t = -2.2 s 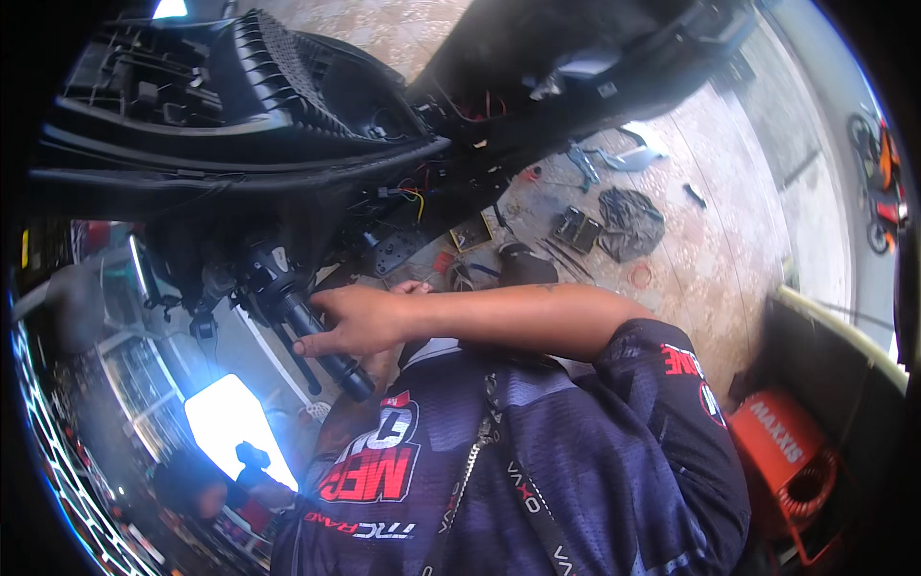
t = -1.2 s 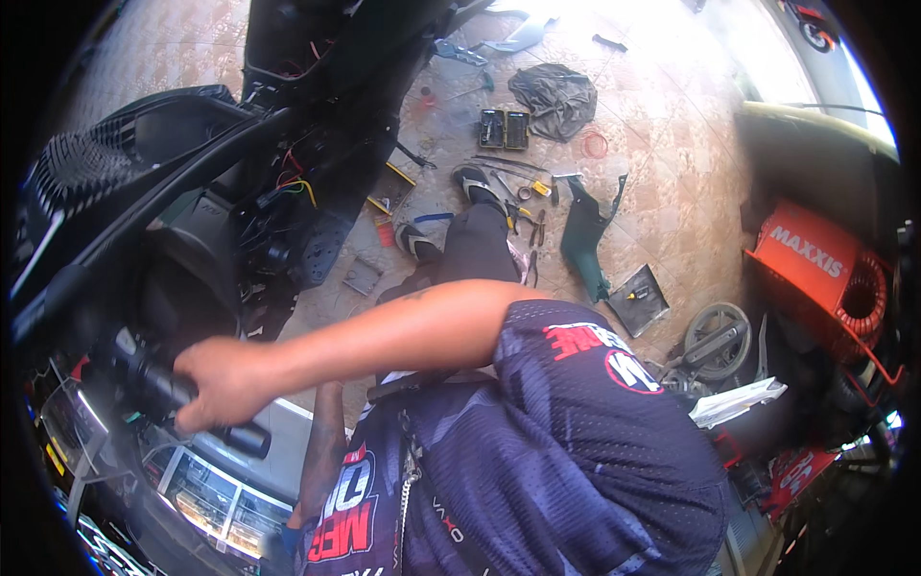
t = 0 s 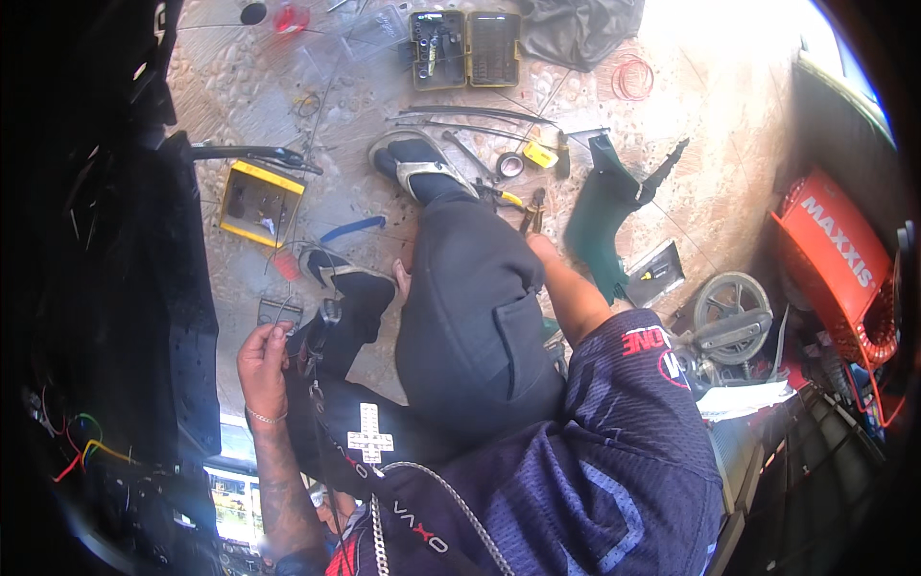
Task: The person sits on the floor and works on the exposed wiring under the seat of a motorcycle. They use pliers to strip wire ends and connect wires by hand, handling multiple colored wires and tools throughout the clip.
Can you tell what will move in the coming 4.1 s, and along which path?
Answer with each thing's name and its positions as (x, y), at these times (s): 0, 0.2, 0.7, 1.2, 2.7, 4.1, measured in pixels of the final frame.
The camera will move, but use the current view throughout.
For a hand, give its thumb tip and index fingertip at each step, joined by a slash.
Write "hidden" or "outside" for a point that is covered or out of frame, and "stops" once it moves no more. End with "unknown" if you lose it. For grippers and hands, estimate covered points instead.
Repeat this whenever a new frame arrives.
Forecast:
thin gray wire: (292, 295) (286, 270) (290, 253) (239, 389) (197, 443) (247, 441)
dark long-nose pliers: (534, 212) (534, 212) (472, 256) (281, 405) hidden (307, 474)
left hand: (279, 330)/(287, 328) (277, 303)/(285, 300) (286, 283)/(294, 275) (253, 400)/(254, 377) (219, 443)/(190, 410) (272, 430)/(308, 395)
right hand: (515, 248)/(525, 236) (490, 224)/(510, 201) (546, 164)/(553, 152) (301, 360)/(296, 319) (264, 433)/(231, 411) (503, 139)/(504, 128)

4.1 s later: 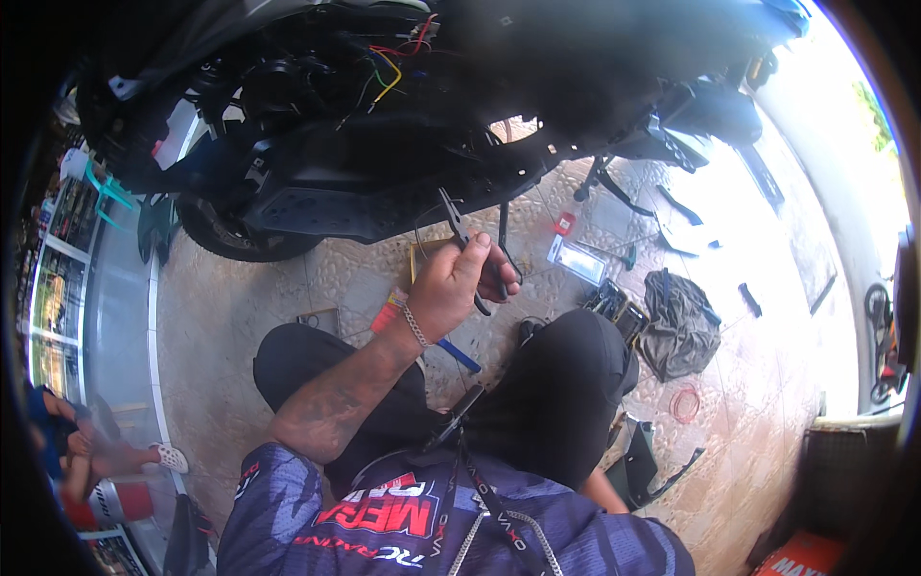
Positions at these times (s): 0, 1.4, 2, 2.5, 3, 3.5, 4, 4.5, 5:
thin gray wire: (429, 219) (428, 203) (422, 181) (400, 185) (401, 187) (400, 186) (398, 186) (406, 187) (423, 192)
dark long-nose pliers: (469, 252) (446, 218) (437, 190) (415, 197) (413, 198) (411, 198) (410, 197) (418, 202) (433, 207)
wire cutters: hidden (454, 174) (427, 138) (403, 149) (410, 158) (409, 157) (410, 160) (433, 149) (429, 130)
left hand: (481, 232)/(501, 267) (467, 217)/(482, 253) (457, 193)/(474, 228) (434, 197)/(455, 239) (434, 199)/(453, 238) (432, 200)/(450, 241) (429, 198)/(447, 235) (438, 202)/(453, 237) (454, 210)/(462, 250)
right hand: (597, 380)/(599, 379) (478, 206)/(466, 173) (466, 174)/(457, 156) (447, 185)/(432, 161) (450, 196)/(426, 167) (452, 190)/(436, 165) (442, 199)/(429, 172) (451, 190)/(447, 163) (448, 185)/(448, 183)

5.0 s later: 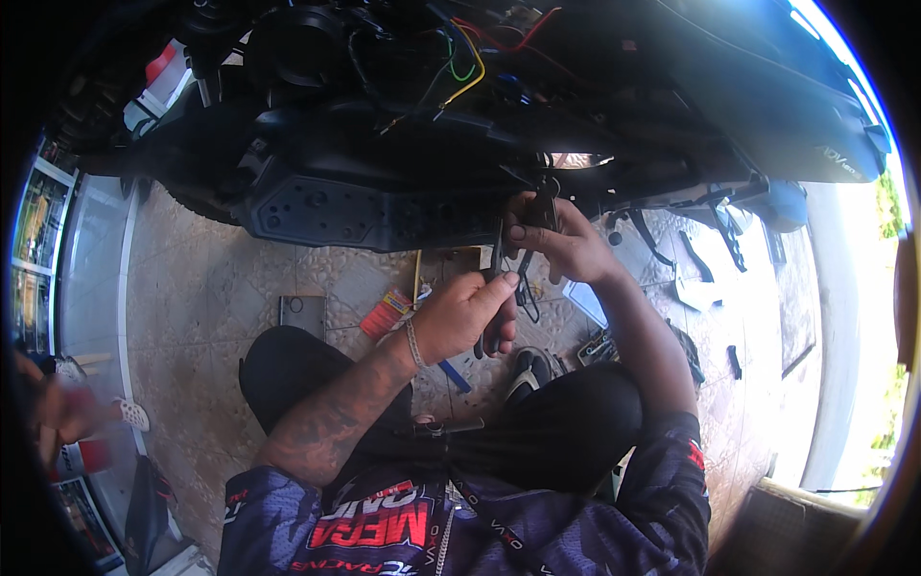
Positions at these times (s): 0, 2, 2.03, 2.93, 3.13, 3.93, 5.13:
thin gray wire: (475, 235) (500, 278) (500, 278) (499, 279) (494, 281) stops
dark long-nose pliers: (495, 276) (503, 320) (503, 321) (510, 318) (508, 320) (513, 324) (511, 327)
small lighter: hidden (575, 334) (577, 333) (547, 292) (567, 299) (547, 294) (556, 298)
left hand: (511, 272)/(508, 318) (526, 315)/(509, 350) (526, 315)/(508, 350) (528, 320)/(511, 353) (528, 322)/(511, 355) (535, 331)/(519, 360) (534, 333)/(523, 359)
right hand: (510, 237)/(507, 231) (559, 337)/(575, 334) (561, 338)/(576, 336) (538, 294)/(531, 273) (550, 295)/(548, 277) (545, 303)/(548, 288) (544, 299)/(549, 288)

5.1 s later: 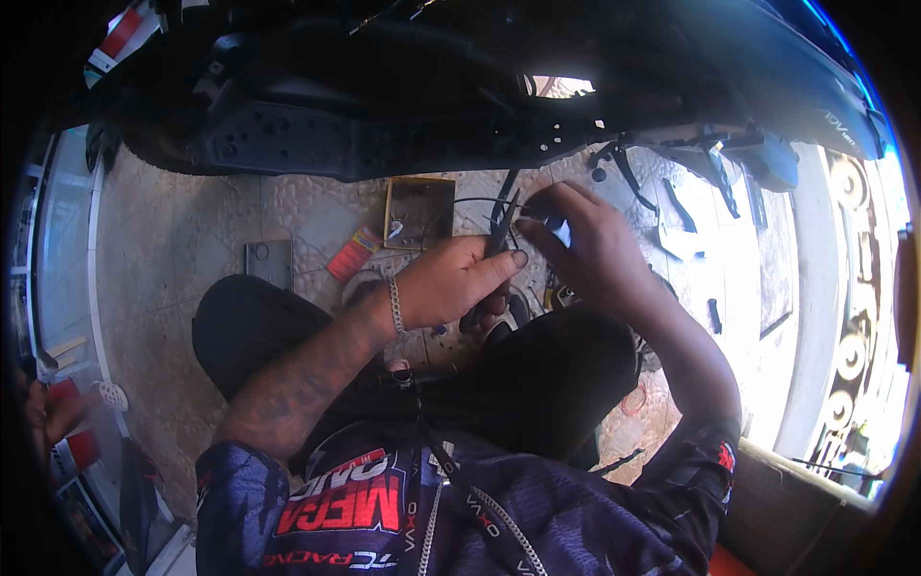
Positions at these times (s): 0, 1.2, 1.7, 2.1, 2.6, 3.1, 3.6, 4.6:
thin gray wire: (469, 199) (482, 158) (469, 189) (454, 184) (444, 201) (441, 188) (426, 190) (419, 202)
dark long-nose pliers: (492, 253) (524, 215) (503, 225) (537, 291) hidden hidden hidden hidden
left hand: (519, 259)/(506, 289) (506, 235)/(485, 186) (463, 202)/(457, 203) (455, 199)/(447, 206) (439, 206)/(433, 213) (423, 211)/(417, 220) (415, 214)/(411, 222) (416, 217)/(410, 223)
right hand: (530, 221)/(536, 209) (519, 144)/(516, 149) (507, 188)/(502, 184) (534, 265)/(533, 264) (502, 248)/(503, 246) (436, 224)/(435, 225) (436, 220)/(436, 218) (428, 176)/(432, 160)

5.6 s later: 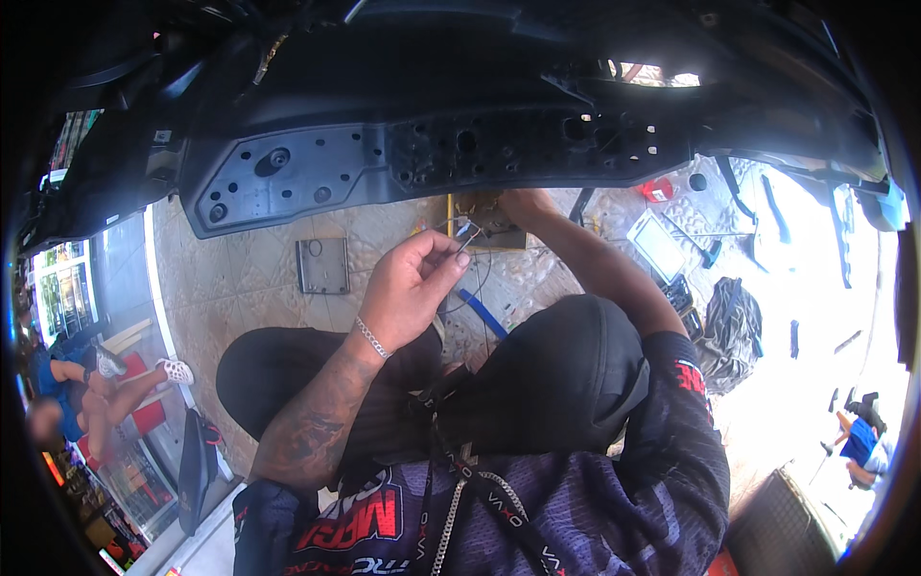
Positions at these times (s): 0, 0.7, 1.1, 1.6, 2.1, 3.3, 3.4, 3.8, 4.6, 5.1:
thin gray wire: (469, 239) (489, 245) (522, 306) (447, 273) (391, 189) (409, 231) (409, 228) (418, 217) (397, 204) (440, 106)
left hand: (465, 260)/(459, 260) (486, 268)/(481, 263) (521, 300)/(518, 294) (415, 322)/(450, 293) (376, 249)/(404, 241) (390, 232)/(415, 236) (392, 230)/(416, 234) (403, 233)/(429, 228) (372, 258)/(404, 260) (358, 245)/(388, 249)
right hand: (500, 183)/(494, 166) (521, 247)/(513, 233) (552, 272)/(537, 242) (517, 166)/(482, 134) (501, 137)/(488, 115) (424, 215)/(421, 206) (423, 211)/(416, 201) (441, 201)/(429, 187) (483, 80)/(474, 73) (704, 7)/outside

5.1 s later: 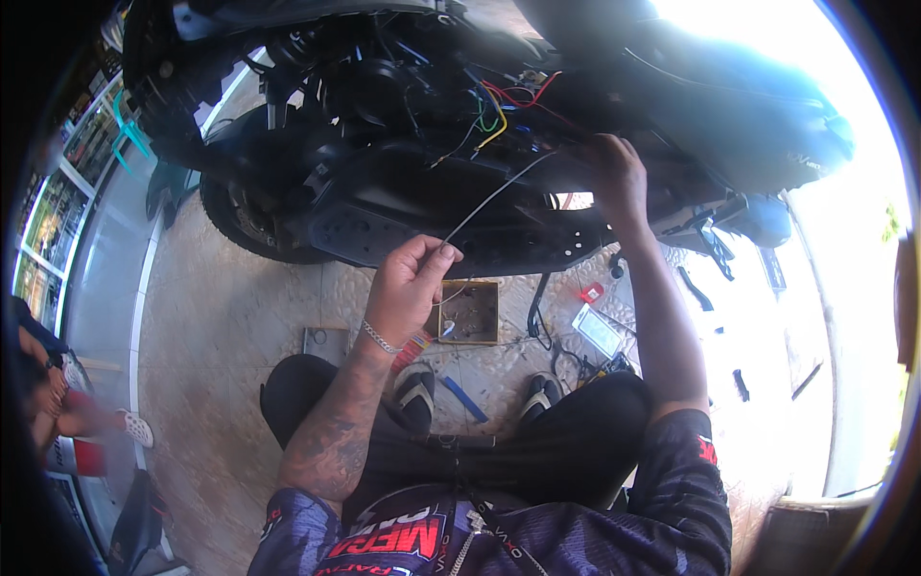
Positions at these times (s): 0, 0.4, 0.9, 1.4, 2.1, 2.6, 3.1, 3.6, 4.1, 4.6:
thin gray wire: (482, 204) (464, 189) (418, 143) (399, 94) (409, 71) (418, 85) (414, 103) (413, 138) (443, 226) (444, 180)
left hand: (451, 248)/(456, 261) (433, 233)/(439, 243) (376, 156)/(379, 163) (362, 78)/(348, 92) (369, 44)/(350, 57) (370, 54)/(352, 66) (345, 84)/(332, 95) (344, 135)/(335, 145) (421, 212)/(410, 219) (428, 218)/(421, 211)
right hand: (592, 154)/(588, 141) (558, 150)/(557, 140) (552, 141)/(553, 133) (538, 139)/(531, 127) (533, 134)/(531, 128) (539, 186)/(540, 183) (526, 211)/(524, 206) (588, 217)/(583, 215) (515, 227)/(500, 217) (488, 189)/(477, 199)

